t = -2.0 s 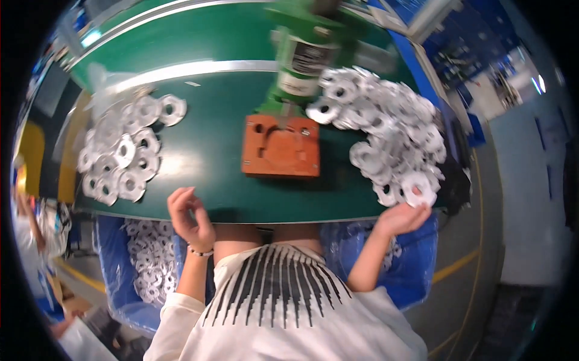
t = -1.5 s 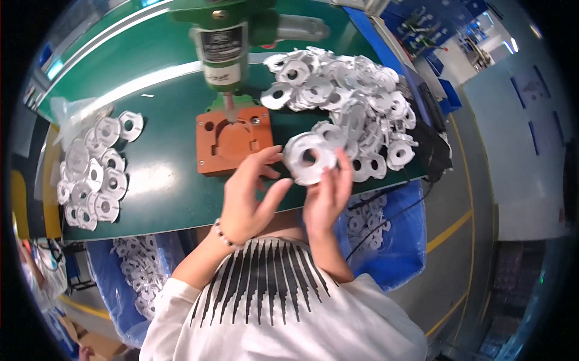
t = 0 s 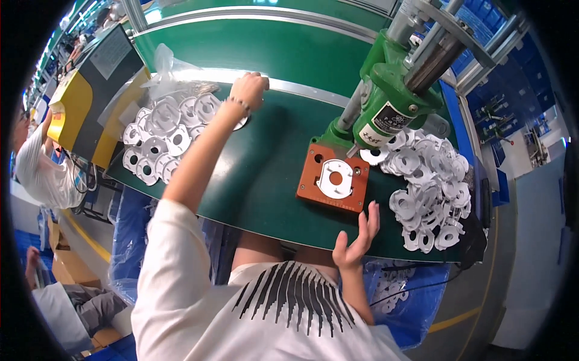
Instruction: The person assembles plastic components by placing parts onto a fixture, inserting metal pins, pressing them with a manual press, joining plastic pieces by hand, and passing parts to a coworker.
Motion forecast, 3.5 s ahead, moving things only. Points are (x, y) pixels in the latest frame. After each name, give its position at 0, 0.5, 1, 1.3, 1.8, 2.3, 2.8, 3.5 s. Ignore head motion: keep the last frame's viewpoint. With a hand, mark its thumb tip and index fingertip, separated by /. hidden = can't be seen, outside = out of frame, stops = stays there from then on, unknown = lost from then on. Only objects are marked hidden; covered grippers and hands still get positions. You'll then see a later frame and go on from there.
left hand: (261, 93)/(266, 87) (279, 97)/(282, 92) (335, 155)/(332, 149) (339, 155)/(337, 149) (338, 156)/(337, 150) (337, 163)/(336, 159) (337, 165)/(336, 161) (319, 152)/(329, 139)
right hand: (344, 230)/(364, 210) (336, 233)/(344, 217) (321, 210)/(325, 193) (325, 208)/(328, 192) (323, 207)/(327, 191) (321, 212)/(325, 196) (320, 212)/(325, 196) (425, 180)/(440, 158)

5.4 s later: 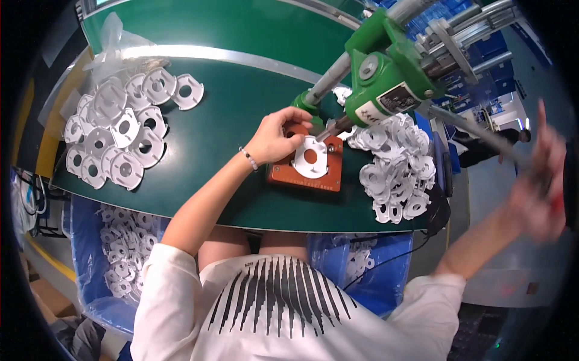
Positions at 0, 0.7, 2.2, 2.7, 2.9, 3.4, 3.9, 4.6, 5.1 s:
white plastic ring plate: (310, 157) (323, 159) hidden hidden hidden hidden hidden hidden hidden
large bunch of white plastic ring plates: (113, 143) (113, 143) (109, 196) hidden hidden hidden hidden hidden hidden
small bunch of white plastic ring plates: (167, 88) (167, 88) (167, 88) (167, 88) (167, 88) (143, 116) (101, 171) hidden hidden
left hand: (300, 136)/(308, 120) (323, 160)/(325, 138) (107, 174)/(91, 140) (77, 254)/(69, 240) (75, 153)/(59, 131) (142, 102)/(117, 72) (94, 175)/(86, 167) (110, 173)/(108, 158) (215, 157)/(220, 144)
right hand: (554, 206)/(553, 168) (433, 119)/(435, 108) (136, 200)/(136, 138) (117, 209)/(109, 198) (160, 109)/(179, 71) (145, 95)/(166, 64) (100, 189)/(103, 151) (375, 190)/(380, 188) (387, 177)/(394, 177)

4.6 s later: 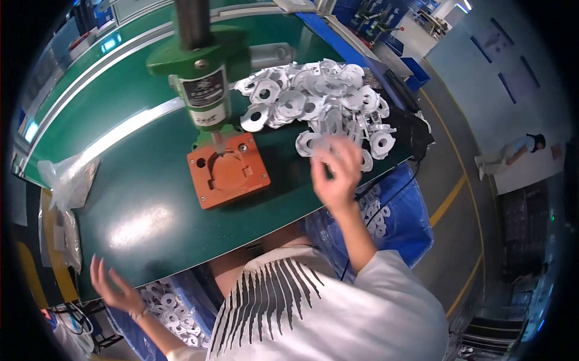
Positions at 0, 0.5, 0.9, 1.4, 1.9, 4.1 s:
white plastic ring plate: hidden (346, 125) (239, 166) (234, 165) (241, 169) (237, 162)
left hand: (107, 269)/(99, 260) (165, 213)/(160, 201) (218, 200)/(212, 184) (230, 193)/(225, 180) (232, 190)/(232, 168) (84, 160)/(87, 154)
right hand: (317, 157)/(319, 152) (331, 134)/(339, 129) (231, 182)/(237, 147) (249, 181)/(244, 156) (235, 183)/(243, 170) (265, 192)/(274, 167)

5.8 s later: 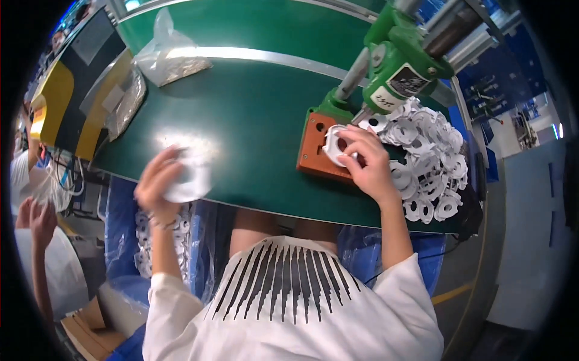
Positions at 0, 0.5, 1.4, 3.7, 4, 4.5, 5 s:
metal press lever: hidden hidden hidden (485, 152) (427, 160) (437, 167) hidden
white plastic ring plate: (342, 145) (372, 198) (370, 183) stops
white plastic ring plate: (185, 174) (317, 163) (342, 136) (338, 147) stops
left hand: (168, 171)/(171, 165) (317, 160)/(316, 147) (322, 142)/(331, 126) (334, 174)/(339, 166) (333, 175)/(340, 166) (334, 173)/(339, 164) (340, 172)/(340, 162)
right hand: (341, 158)/(349, 156) (367, 206)/(374, 206) (364, 204)/(367, 199) (525, 291)/(524, 271) (366, 231)/(374, 230) (380, 256)/(405, 262) (418, 8)/(416, 3)

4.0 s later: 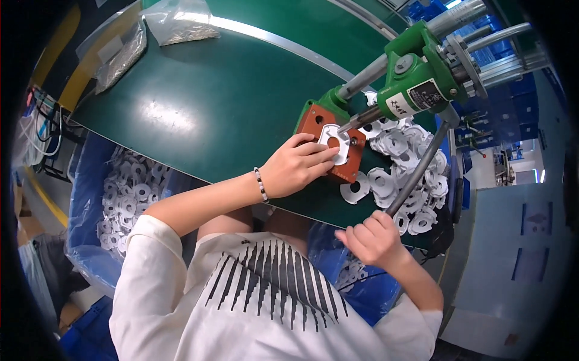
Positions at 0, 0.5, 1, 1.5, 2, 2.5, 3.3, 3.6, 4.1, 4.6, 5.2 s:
metal press lever: (417, 173) (426, 182) hidden hidden hidden hidden hidden hidden hidden hidden hidden
white plastic ring plate: (355, 187) (355, 187) (355, 187) (355, 187) (353, 185) (349, 184) (331, 140) (337, 145) stops
white plastic ring plate: (334, 143) (331, 144) (330, 143) (338, 138) (140, 66) (153, 62) stops
white plastic ring plate: hidden hidden hidden hidden hidden hidden hidden hidden hidden (77, 161) (134, 91)
left hand: (320, 171)/(329, 163) (321, 169)/(328, 160) (327, 169)/(330, 159) (331, 154)/(334, 148) (141, 71)/(141, 62) (205, 100)/(206, 81) (205, 115)/(201, 92) (214, 121)/(208, 92) (186, 3)/outside (74, 175)/(78, 138) (140, 92)/(146, 88)
right hand: (344, 233)/(353, 232) (356, 260)/(381, 269) (442, 33)/(441, 29) (440, 93)/(436, 87) (351, 200)/(357, 196) (336, 198)/(346, 193) (321, 159)/(328, 133) (314, 178)/(327, 138) (324, 221)/(360, 206) (301, 205)/(321, 183) (297, 210)/(306, 193)

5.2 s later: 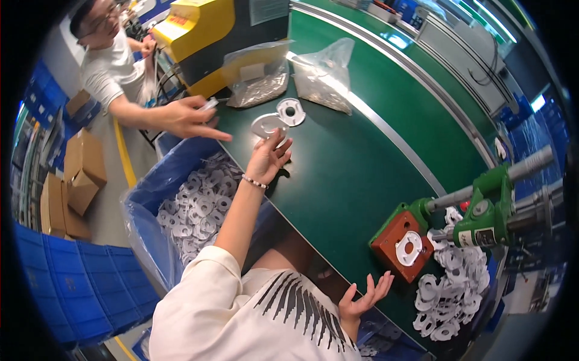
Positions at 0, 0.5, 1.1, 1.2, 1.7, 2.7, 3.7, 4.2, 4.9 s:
white plastic ring plate: (409, 248) (409, 248) (415, 247) (422, 255) (392, 293) (390, 281) stops
white plastic ring plate: (269, 126) (378, 218) (357, 216) (373, 212) (404, 244) (403, 243) (407, 244) (404, 243) (402, 243)
left hand: (275, 131)/(279, 129) (370, 224)/(364, 223) (351, 211)/(345, 204) (363, 211)/(360, 202) (423, 243)/(415, 234) (406, 233)/(412, 229) (381, 280)/(388, 268) (379, 280)/(385, 269) (373, 278)/(380, 267)
right hand: (357, 284)/(371, 274) (385, 289)/(397, 282) (399, 243)/(422, 226) (411, 249)/(431, 241) (395, 293)/(399, 277) (396, 284)/(406, 256) (537, 174)/(526, 160) (502, 167)/(503, 165) (379, 326)/(383, 324)

